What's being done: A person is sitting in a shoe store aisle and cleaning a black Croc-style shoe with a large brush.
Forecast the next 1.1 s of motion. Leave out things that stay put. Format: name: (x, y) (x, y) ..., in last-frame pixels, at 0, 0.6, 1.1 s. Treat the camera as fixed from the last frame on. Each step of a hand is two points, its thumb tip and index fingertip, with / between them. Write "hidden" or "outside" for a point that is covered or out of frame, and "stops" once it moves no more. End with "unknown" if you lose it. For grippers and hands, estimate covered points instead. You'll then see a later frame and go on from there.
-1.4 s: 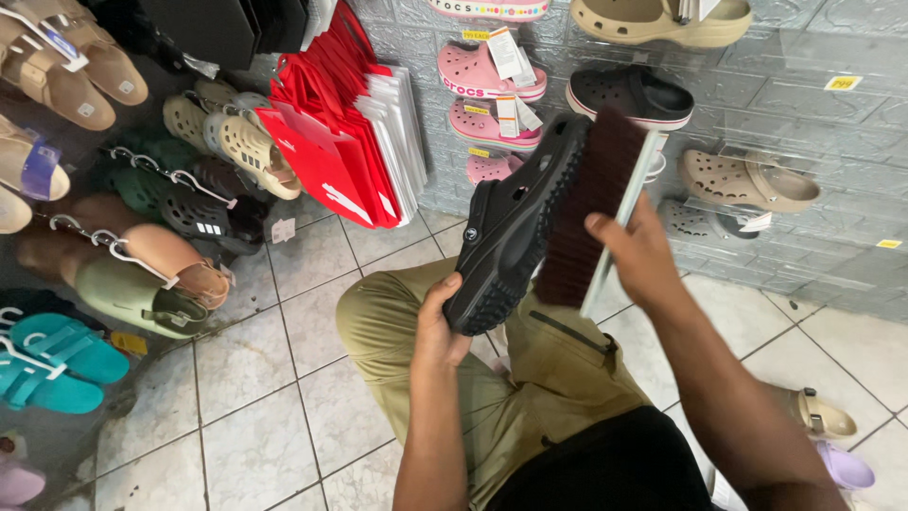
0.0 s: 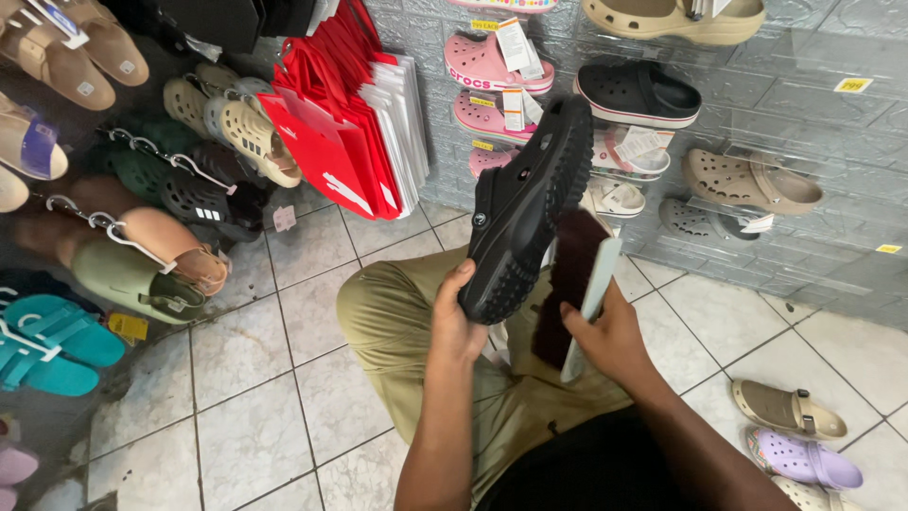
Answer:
black clog shoe: (528, 213) (515, 194) (502, 197)
large brush with dark red bristles: (577, 295) (536, 333) (561, 312)
left hand: (474, 267)/(487, 270) (503, 265)/(509, 252) (470, 264)/(486, 260)
right hand: (561, 319)/(574, 299) (536, 344)/(531, 307) (543, 338)/(573, 282)

